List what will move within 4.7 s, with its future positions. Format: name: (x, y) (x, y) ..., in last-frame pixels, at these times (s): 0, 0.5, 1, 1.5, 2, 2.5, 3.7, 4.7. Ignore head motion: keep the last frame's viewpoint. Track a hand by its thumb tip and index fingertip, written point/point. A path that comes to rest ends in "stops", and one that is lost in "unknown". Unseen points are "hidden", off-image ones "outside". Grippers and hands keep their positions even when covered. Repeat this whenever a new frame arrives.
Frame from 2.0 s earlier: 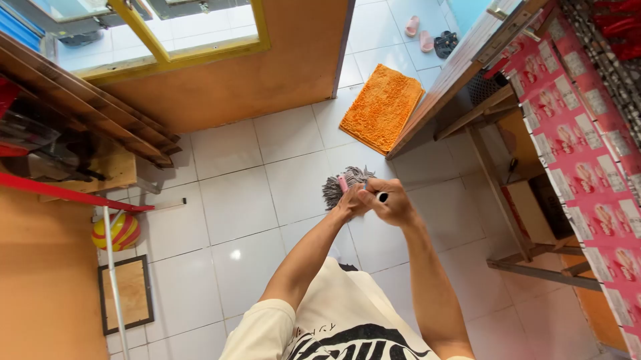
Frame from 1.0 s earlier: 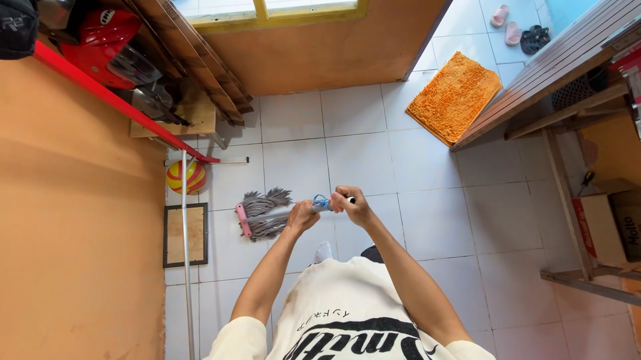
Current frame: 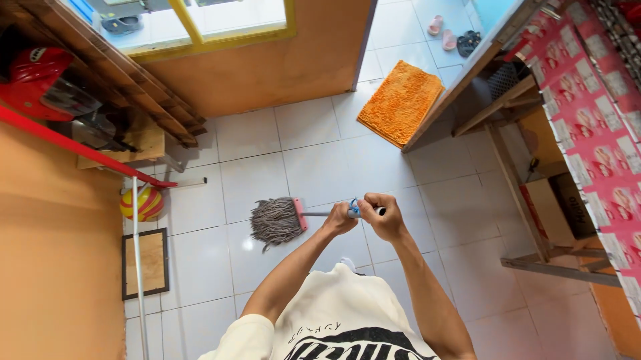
string mop with pink head and gray handle: (298, 215) (382, 195) (351, 210) (256, 255) (178, 296) (191, 308) (382, 260) (218, 342)
left hand: (354, 211)/(353, 214) (404, 215)/(401, 211) (390, 220)/(391, 217) (320, 247)/(318, 243) (264, 270)/(262, 269) (277, 281)/(277, 280) (412, 263)/(407, 263) (298, 313)/(295, 307)
right hand: (360, 203)/(372, 217) (398, 202)/(410, 211) (392, 212)/(404, 225) (326, 245)/(337, 258) (264, 265)/(278, 276) (279, 284)/(296, 297) (410, 286)/(420, 295) (304, 343)/(320, 355)

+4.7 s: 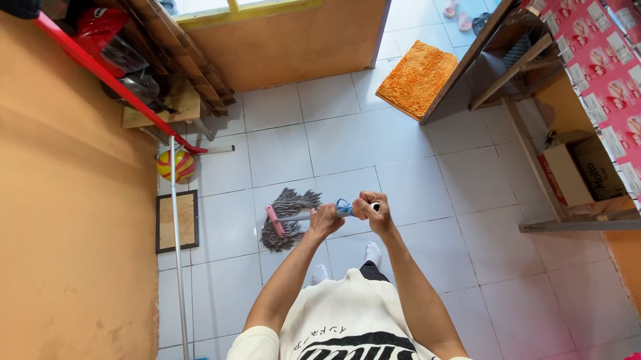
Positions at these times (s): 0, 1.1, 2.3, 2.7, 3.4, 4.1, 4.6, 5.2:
string mop with pink head and gray handle: (276, 221) (320, 235) (404, 219) (320, 259) (233, 302) (303, 294) (410, 283) (451, 274)
left hand: (339, 217)/(335, 213) (369, 225)/(369, 223) (441, 225)/(433, 227) (377, 249)/(375, 251) (311, 271)/(310, 273) (371, 271)/(370, 270) (449, 268)/(444, 269) (481, 275)/(476, 273)
right hand: (357, 199)/(369, 211) (388, 215)/(405, 227) (459, 220)/(471, 236) (406, 249)/(416, 264) (327, 267)/(341, 281) (403, 274)/(415, 293) (482, 281)/(503, 300) (516, 283)/(529, 298)

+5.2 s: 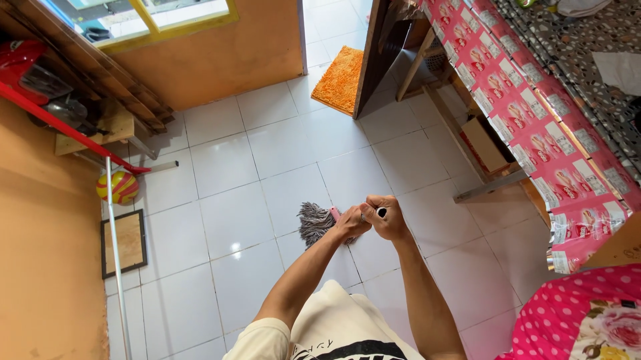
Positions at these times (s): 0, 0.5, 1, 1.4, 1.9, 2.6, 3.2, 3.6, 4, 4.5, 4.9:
string mop with pink head and gray handle: (333, 216) (280, 242) (188, 289) (143, 323) (182, 309) (329, 261) (332, 262) (275, 301) (197, 346) outside outside
left hand: (370, 219)/(367, 219) (337, 234)/(338, 232) (269, 261)/(270, 262) (232, 278)/(234, 278) (264, 272)/(265, 273) (373, 253)/(369, 251) (377, 263)/(370, 266) (334, 280)/(335, 279) (282, 299)/(282, 298) (255, 325)/(255, 327) (282, 317)/(282, 318)
right hand: (361, 203)/(376, 216) (340, 215)/(354, 231) (266, 249)/(279, 259) (217, 267)/(234, 276) (256, 260)/(272, 272) (356, 249)/(375, 261) (374, 264)/(391, 278) (334, 279)/(349, 293) (281, 295)/(296, 306) (251, 327)/(265, 341) (278, 321)/(295, 333)

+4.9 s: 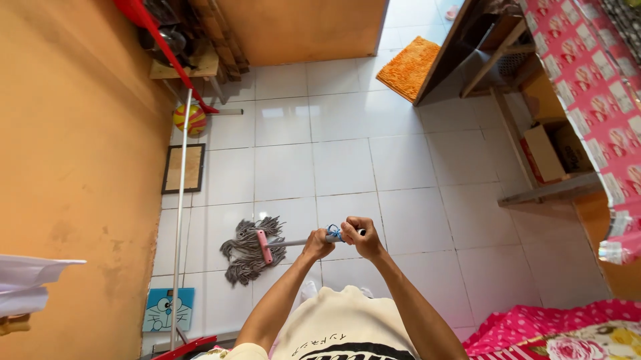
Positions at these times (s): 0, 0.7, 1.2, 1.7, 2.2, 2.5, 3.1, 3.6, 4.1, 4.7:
string mop with pink head and gray handle: (264, 246) (415, 241) (406, 253) (292, 277) (215, 309) (220, 313) (369, 309) (439, 290) (372, 309) (237, 322)
left hand: (329, 239)/(328, 241) (446, 250)/(438, 250) (450, 260)/(445, 262) (362, 267)/(358, 270) (297, 282)/(296, 284) (302, 290)/(301, 291) (410, 297)/(408, 298) (459, 300)/(452, 296) (419, 311)/(414, 310) (310, 302)/(307, 301)
right hand: (343, 223)/(355, 237) (454, 240)/(468, 253) (486, 253)/(496, 271) (388, 261)/(400, 276) (313, 272)/(323, 285) (315, 283)/(327, 298) (439, 298)/(454, 320) (472, 318)/(484, 328) (446, 318)/(458, 334) (325, 307)/(336, 320)

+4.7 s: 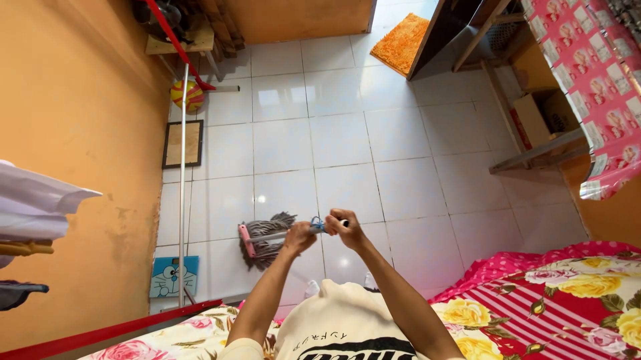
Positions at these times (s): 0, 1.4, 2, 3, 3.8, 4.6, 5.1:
string mop with pink head and gray handle: (247, 240) (408, 196) (342, 187) (263, 196) (388, 164) (325, 160) (239, 179)
left hand: (312, 232)/(310, 233) (434, 202)/(427, 201) (386, 191)/(385, 190) (321, 189)/(318, 192) (424, 170)/(422, 162) (363, 168)/(362, 170) (299, 176)/(295, 176)
right hand: (327, 216)/(337, 227) (427, 179)/(442, 189) (402, 165)/(413, 180) (329, 165)/(341, 177) (411, 138)/(427, 152) (374, 132)/(383, 151) (310, 141)/(317, 156)

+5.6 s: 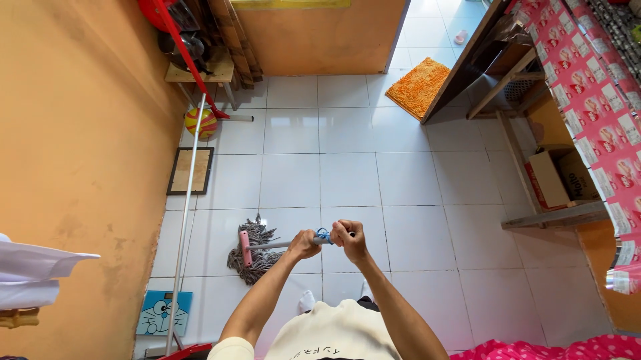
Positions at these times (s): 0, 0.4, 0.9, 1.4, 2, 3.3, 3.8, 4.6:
string mop with pink head and gray handle: (246, 248) (333, 237) (401, 223) (377, 213) (261, 224) (384, 201) (407, 195) (292, 184)
left hand: (316, 243)/(313, 245) (380, 236)/(378, 238) (432, 234)/(433, 224) (407, 226)/(404, 226) (318, 219)/(316, 220) (418, 216)/(413, 214) (434, 215)/(427, 214) (346, 194)/(342, 194)
right hand: (335, 222)/(343, 239) (396, 211)/(405, 229) (421, 209)/(430, 222) (426, 195)/(431, 213) (339, 187)/(343, 204) (415, 189)/(423, 202) (429, 178)/(438, 193) (366, 160)/(373, 175)

